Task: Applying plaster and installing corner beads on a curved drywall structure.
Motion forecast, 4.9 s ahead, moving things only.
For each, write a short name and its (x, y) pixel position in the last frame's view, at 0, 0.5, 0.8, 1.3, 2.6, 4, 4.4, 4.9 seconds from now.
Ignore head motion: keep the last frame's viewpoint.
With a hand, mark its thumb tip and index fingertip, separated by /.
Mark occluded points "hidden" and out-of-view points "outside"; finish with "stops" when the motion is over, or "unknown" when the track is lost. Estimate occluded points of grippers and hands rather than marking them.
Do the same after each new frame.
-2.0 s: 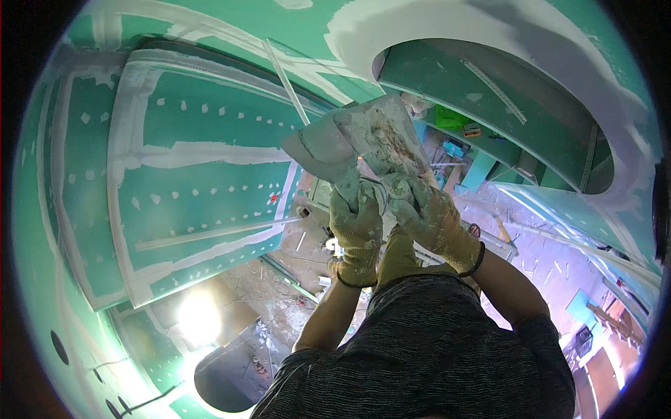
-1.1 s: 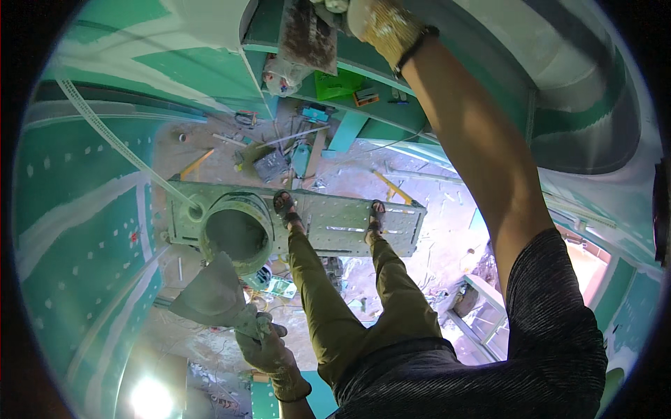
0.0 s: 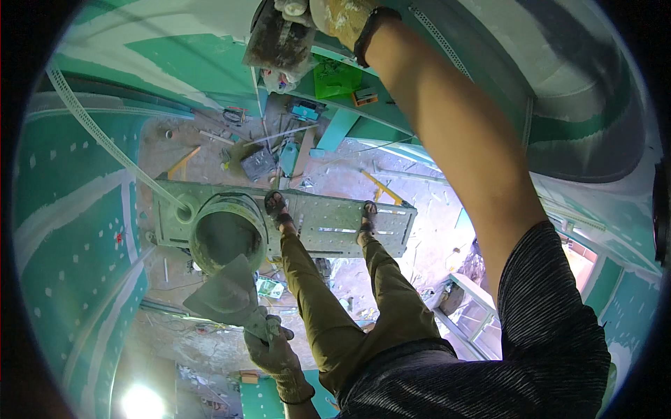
wide putty knife: (231, 299) (238, 291) (235, 287) (212, 244) (213, 282) (448, 290) (463, 240) (475, 215)
rectangular plastering trowel: (283, 31) (263, 70) (266, 87) (327, 192) (265, 91) (499, 268) (490, 205) (476, 226)
left hand: (272, 325)/(261, 314) (280, 324)/(267, 310) (279, 320)/(268, 308) (262, 287)/(248, 274) (261, 317)/(249, 307) (449, 333)/(436, 326) (463, 297)/(449, 281) (477, 264)/(464, 246)
right hand: outside (269, 29)/(258, 35) (263, 60)/(269, 73) (354, 207)/(344, 213) (278, 36)/(266, 51) (535, 239)/(501, 255) (496, 238)/(483, 215) (467, 268)/(462, 240)

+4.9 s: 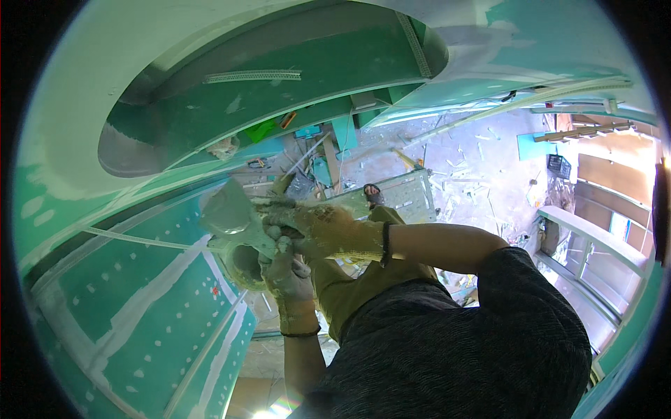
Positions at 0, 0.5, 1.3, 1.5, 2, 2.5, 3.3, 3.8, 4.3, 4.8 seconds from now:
wide putty knife: (234, 215) (237, 243) (245, 252) (246, 252) (249, 248) (257, 251) (254, 245) (250, 238) (245, 237) (238, 225)
rectangular plastering trowel: (288, 207) (288, 243) (295, 250) (296, 251) (295, 248) (298, 247) (296, 244) (288, 244) (282, 245) (271, 242)
short perforated corner bead: (413, 45) (413, 45) (408, 25) (405, 25) (408, 22) (406, 19) (404, 21) (347, 36) (332, 41) (329, 66)
left hand: (286, 242)/(272, 230) (278, 261)/(266, 254) (288, 271)/(277, 262) (286, 269)/(275, 261) (290, 267)/(281, 261) (295, 267)/(283, 261) (291, 261)/(285, 259) (283, 259)/(276, 254) (272, 257)/(269, 252) (265, 250)/(261, 246)
right hand: (292, 246)/(285, 223) (377, 57)/(390, 47) (402, 40)/(413, 41) (399, 44)/(409, 42) (401, 37)/(408, 37) (406, 37)/(414, 34) (403, 26)/(414, 16) (357, 47)/(365, 47) (344, 50)/(345, 47) (323, 93)/(329, 88)

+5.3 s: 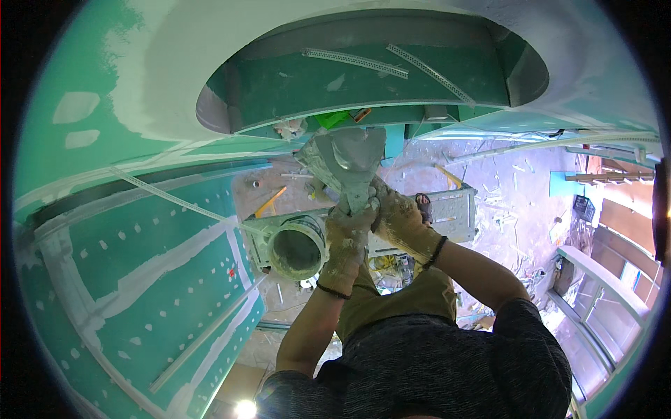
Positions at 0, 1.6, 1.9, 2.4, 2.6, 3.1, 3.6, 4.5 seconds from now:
wide putty knife: (352, 159) (326, 240) (334, 243) (332, 242) (327, 239) (326, 232) (363, 169) (356, 183)
rectangular plastering trowel: (327, 168) (490, 85) (486, 76) (488, 78) (489, 80) (492, 100) (489, 173) (438, 215)
left hand: (373, 205)/(368, 194) (335, 262)/(329, 259) (345, 268)/(341, 262) (343, 271)/(338, 270) (339, 265)/(335, 265) (335, 259)/(333, 256) (375, 210)/(375, 207) (317, 194)/(330, 177)
right hand: (364, 217)/(369, 196) (496, 76)/(502, 69) (492, 56)/(499, 57) (493, 54)/(500, 56) (492, 62)/(498, 62) (498, 98)/(506, 97) (505, 169)/(501, 162) (447, 219)/(427, 215)

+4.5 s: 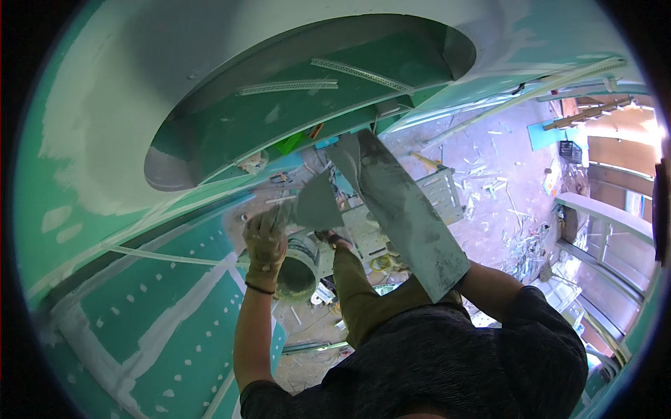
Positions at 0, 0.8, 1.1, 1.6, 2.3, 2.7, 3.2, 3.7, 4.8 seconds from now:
wide putty knife: (312, 205) (323, 268) (320, 268) (327, 258) (391, 219) (338, 219) (374, 238) stops
rectangular plastering trowel: (401, 215) (439, 86) (445, 102) (450, 115) (450, 184) (471, 188) (460, 117) (455, 118) (460, 123)
left hand: (280, 225)/(285, 207) (326, 293)/(322, 286) (324, 291)/(319, 283) (328, 284)/(322, 275) (385, 254)/(390, 250) (351, 260)/(357, 248) (384, 271)/(382, 266) stops
right hand: (410, 216)/(390, 218) (439, 77)/(448, 73) (445, 94)/(452, 90) (452, 114)/(457, 106) (471, 186)/(454, 174) (473, 177)/(468, 166) (467, 123)/(465, 111) (464, 122)/(465, 113) (468, 117)/(466, 108)

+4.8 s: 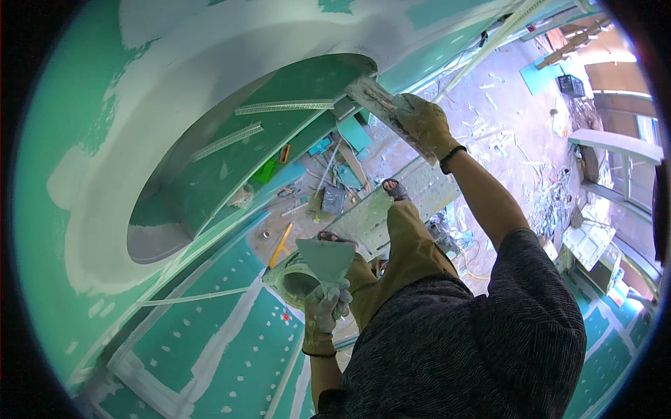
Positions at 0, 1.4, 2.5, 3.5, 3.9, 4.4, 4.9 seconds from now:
wide putty knife: (327, 262) (309, 254) (262, 266) (273, 274) (279, 271) stops
rectangular plastering trowel: (390, 118) (484, 257) (290, 262) (298, 270) (302, 269) stops
short perforated corner bead: (284, 106) (284, 106) (281, 104) (344, 43) (343, 45) (348, 48) (359, 49)
left hand: (334, 289)/(342, 285) (324, 280)/(321, 276) (293, 280)/(289, 272) (300, 288)/(299, 281) (303, 288)/(300, 279) stops
right hand: (395, 110)/(396, 97) (488, 241)/(487, 233) (340, 117)/(333, 91) (374, 69)/(382, 67) (364, 60)/(370, 60) (368, 60)/(378, 64) (373, 69)/(373, 63)

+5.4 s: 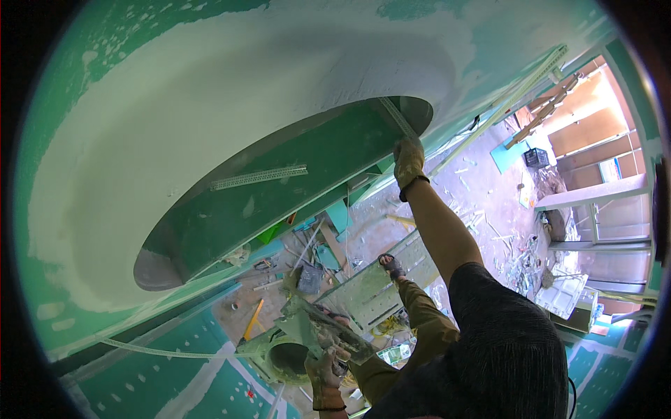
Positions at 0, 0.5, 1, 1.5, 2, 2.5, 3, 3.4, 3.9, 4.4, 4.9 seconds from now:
wide putty knife: (301, 329) (302, 329) (310, 329) (302, 323) (292, 371) (289, 377) (286, 380) (283, 383) (288, 385) (284, 391) (283, 391)
rectangular plastering trowel: (334, 330) (335, 328) (343, 325) (334, 328) (322, 360) (317, 367) (309, 370) (303, 370) (305, 369) (300, 376) (300, 375)
short perforated corner bead: (398, 118) (397, 119) (394, 115) (383, 106) stops
short perforated corner bead: (259, 176) (259, 176) (259, 176) (259, 176) (249, 179) (247, 192) (253, 190) (253, 194) (232, 200) (178, 234) (174, 238)
left hand: (333, 350)/(327, 341) (335, 346)/(330, 339) (342, 346)/(338, 340) (339, 343)/(336, 336) (328, 374)/(325, 372) (324, 383)/(323, 383) (318, 385)/(317, 384) (312, 384)/(312, 382) (316, 386)/(315, 383) (311, 392)/(309, 389) (310, 392)/(310, 389)
right hand: (402, 139)/(404, 132) (394, 148)/(396, 136) (391, 138)/(394, 133) (365, 249)/(360, 239) (286, 178)/(287, 157) (289, 183)/(285, 175) (294, 179)/(288, 171) (298, 188)/(297, 182) (265, 217)/(260, 204) (188, 253)/(186, 245) (181, 259)/(184, 254)

